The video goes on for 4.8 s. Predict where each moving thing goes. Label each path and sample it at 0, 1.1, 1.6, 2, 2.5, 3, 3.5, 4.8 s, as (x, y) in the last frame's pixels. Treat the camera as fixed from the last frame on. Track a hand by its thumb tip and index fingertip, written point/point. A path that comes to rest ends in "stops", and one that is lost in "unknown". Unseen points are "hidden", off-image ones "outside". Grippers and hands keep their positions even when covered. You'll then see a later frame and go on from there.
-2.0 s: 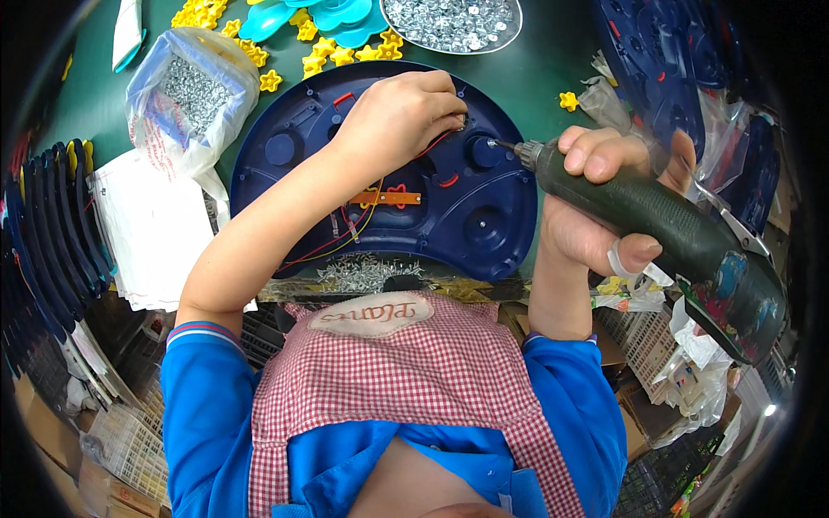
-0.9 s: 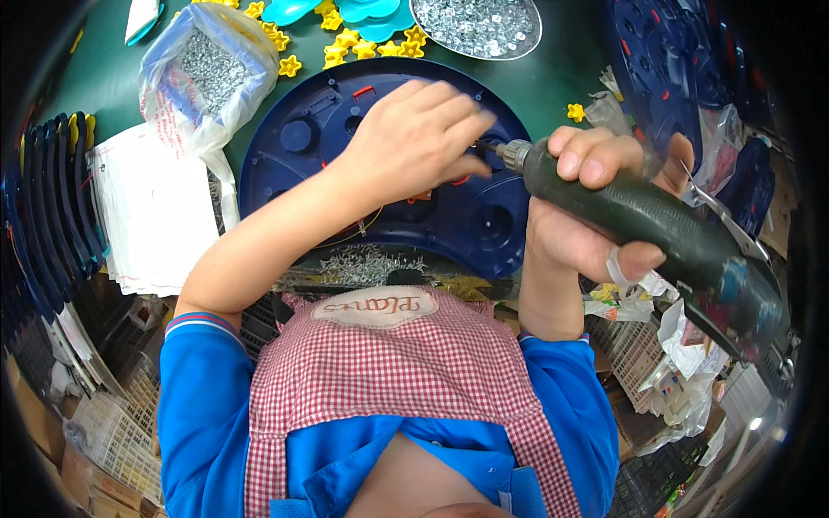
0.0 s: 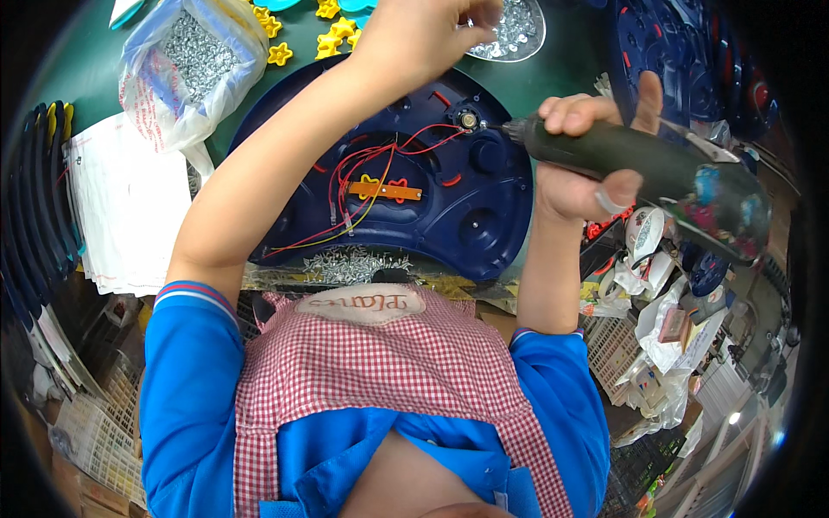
dark green electric screwdriver: (641, 168) (625, 234) (612, 147) (676, 253) (651, 224) stops
wire harness with orange circuit board and speaker: (385, 190) (385, 190) (385, 190) (383, 191) (352, 204) (379, 199) (381, 192) (380, 192)
left hand: (491, 34)/(486, 29) (440, 156)/(458, 110) (366, 168)/(358, 143) (313, 196)/(303, 191) (339, 232)/(327, 222) (399, 150)/(405, 153) (355, 153)/(352, 141) (353, 142)/(356, 121)
right hand: (643, 196)/(651, 80) (615, 312)/(647, 114) (569, 155)/(578, 56) (685, 253)/(678, 180) (372, 189)/(348, 183) (411, 134)/(402, 111) (388, 145)/(370, 136) (443, 81)/(430, 64)

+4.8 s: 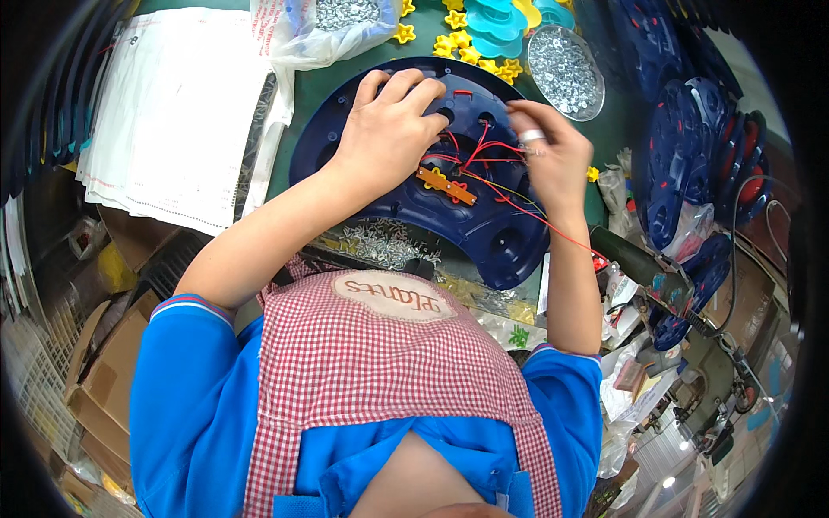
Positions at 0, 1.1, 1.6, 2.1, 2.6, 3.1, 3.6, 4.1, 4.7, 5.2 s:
wire harness with orange circuit board and speaker: (447, 185) (452, 188) (442, 191) (435, 181) (148, 83) hidden hidden hidden hidden hidden
teal plastic flower: hidden hidden hidden hidden hidden hidden outside (573, 69) (506, 247) (506, 247)
yellow plastic flower: hidden hidden hidden hidden hidden hidden hidden outside (338, 160) (361, 200)
navy plastic toy tray: hidden hidden hidden hidden hidden hidden (641, 22) (641, 22) (641, 22) outside
left hand: (432, 135)/(445, 118) (444, 137)/(461, 108) (412, 144)/(419, 122) (316, 227)/(327, 214) unknown
right hand: (524, 115)/(518, 98) (516, 164)/(517, 154) (497, 156)/(496, 142) (585, 109)/(583, 101) outside outside outside (571, 99)/(579, 75) (597, 125)/(618, 109) (529, 138)/(557, 123)

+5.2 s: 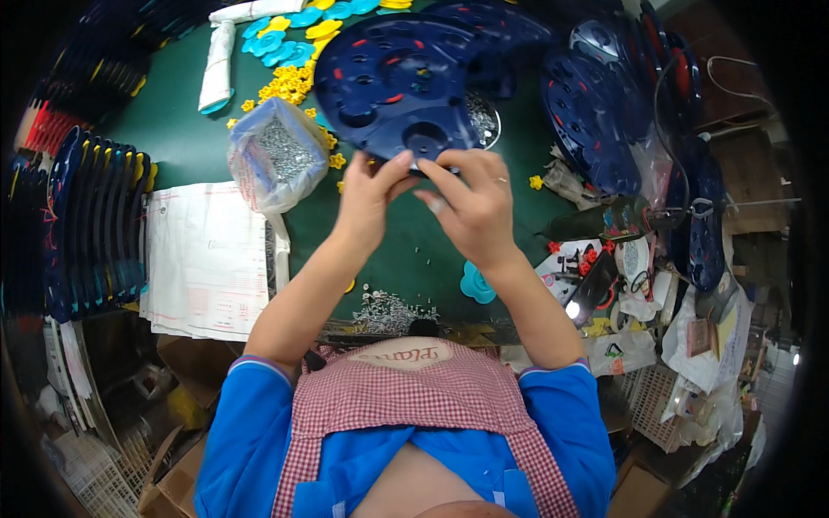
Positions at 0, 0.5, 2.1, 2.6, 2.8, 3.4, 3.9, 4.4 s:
navy plastic toy tray: (402, 78) (413, 209) (405, 243) stops
small red star button: hidden hidden hidden (593, 261) (591, 261) (446, 258) (423, 258) (419, 260)
left hand: (386, 155)/(386, 143) (278, 239)/(285, 211) (338, 158)/(332, 153) (398, 268)/(410, 249) (400, 267)/(404, 250) (398, 260)/(398, 248) (377, 308)/(384, 298) (387, 248)/(383, 243)
right hand: (429, 191)/(439, 168) (515, 271)/(525, 223) (541, 249)/(537, 250) (598, 264)/(596, 250) (598, 258)/(597, 245) (455, 259)/(450, 250) (431, 257)/(427, 250) (401, 315)/(398, 307)

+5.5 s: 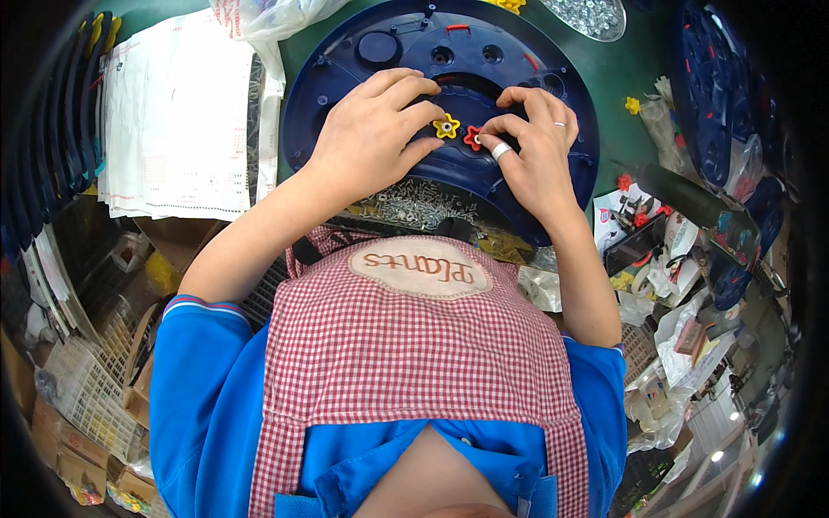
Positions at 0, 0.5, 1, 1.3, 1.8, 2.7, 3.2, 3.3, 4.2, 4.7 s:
white paper wrapper: hidden hidden hidden hidden (176, 5) (103, 175) (139, 109) (168, 114) (165, 116) (185, 116)
yellow rubber band: hidden hidden hidden hidden (202, 22) (151, 132) hidden hidden hidden hidden
left hand: (432, 139)/(437, 113) (411, 87)/(419, 50) unknown
right hand: (488, 141)/(490, 133) (495, 141)/(504, 127) (516, 140)/(522, 130) (508, 96)/(514, 90) (265, 3)/outside (138, 131)/(163, 118) (165, 185)/(158, 125) (209, 197)/(189, 163) (233, 222)/(215, 216) (235, 160)/(229, 157)

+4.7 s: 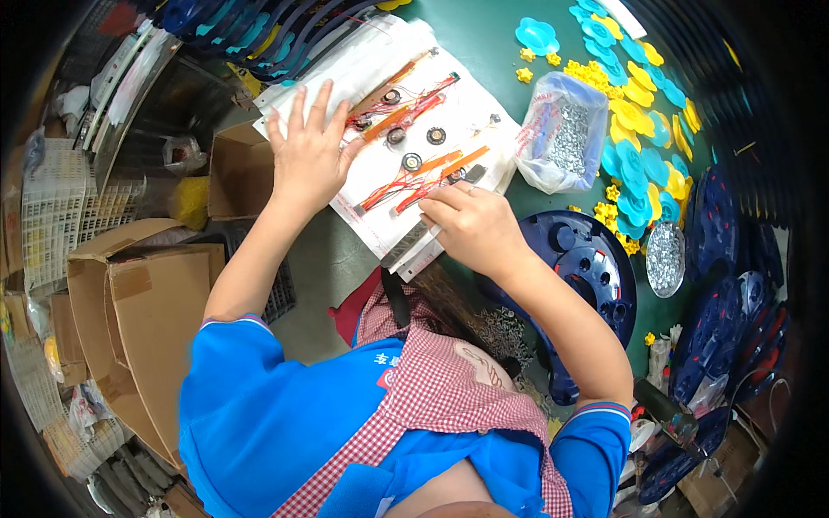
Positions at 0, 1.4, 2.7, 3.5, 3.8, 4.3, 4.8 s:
white paper wrapper: (408, 142) (389, 137) stops
stack of navy plastic toy trays: hidden hidden hidden (681, 471) (684, 443) (691, 457) (722, 321)
left hand: (351, 141)/(343, 107) (317, 67)/(320, 54) (337, 63)/(340, 38) (421, 38)/(419, 30) (495, 102)/(493, 93) (510, 155)/(510, 146) (548, 204)/(554, 195)
right hand: (433, 220)/(432, 214) (385, 99)/(367, 74) (349, 88)/(363, 63) (637, 466)/(645, 469) (650, 467)/(643, 442) (661, 462)/(664, 455) (718, 355)/(717, 343)

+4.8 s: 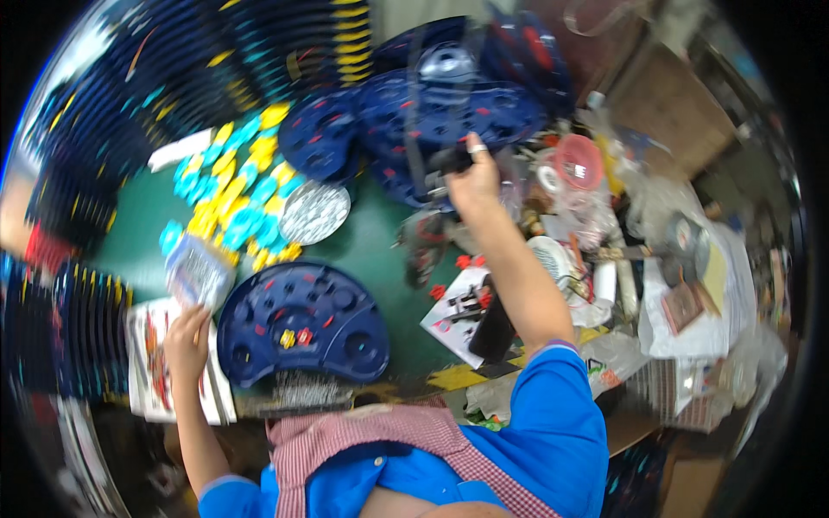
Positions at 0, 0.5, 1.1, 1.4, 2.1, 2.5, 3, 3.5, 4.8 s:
dark green electric screwdriver: (424, 246) (420, 252) (389, 265) (350, 271) (249, 361) (205, 345) (208, 340) (205, 330) (186, 333)
stack of navy plastic toy trays: (447, 123) (414, 124) (414, 124) (414, 124) hidden hidden hidden hidden hidden
wire harness with orange circuit board and speaker: (190, 354) (190, 354) (177, 338) (70, 335) (286, 339) (312, 362) (304, 357) (283, 321) (305, 347)
left hand: (204, 320)/(205, 311) (163, 347)/(161, 341) (179, 335)/(180, 330) (70, 340)/(68, 324) (281, 345)/(285, 341) (311, 382)/(305, 370) (302, 374)/(298, 364) (282, 346)/(279, 336) (290, 352)/(294, 346)
right hand: (469, 135)/(466, 133) (493, 225)/(474, 197) (422, 259)/(432, 214) (456, 265)/(452, 203) (285, 381)/(318, 324) (299, 374)/(285, 297) (293, 374)/(282, 292) (274, 346)/(295, 283) (263, 348)/(277, 276)

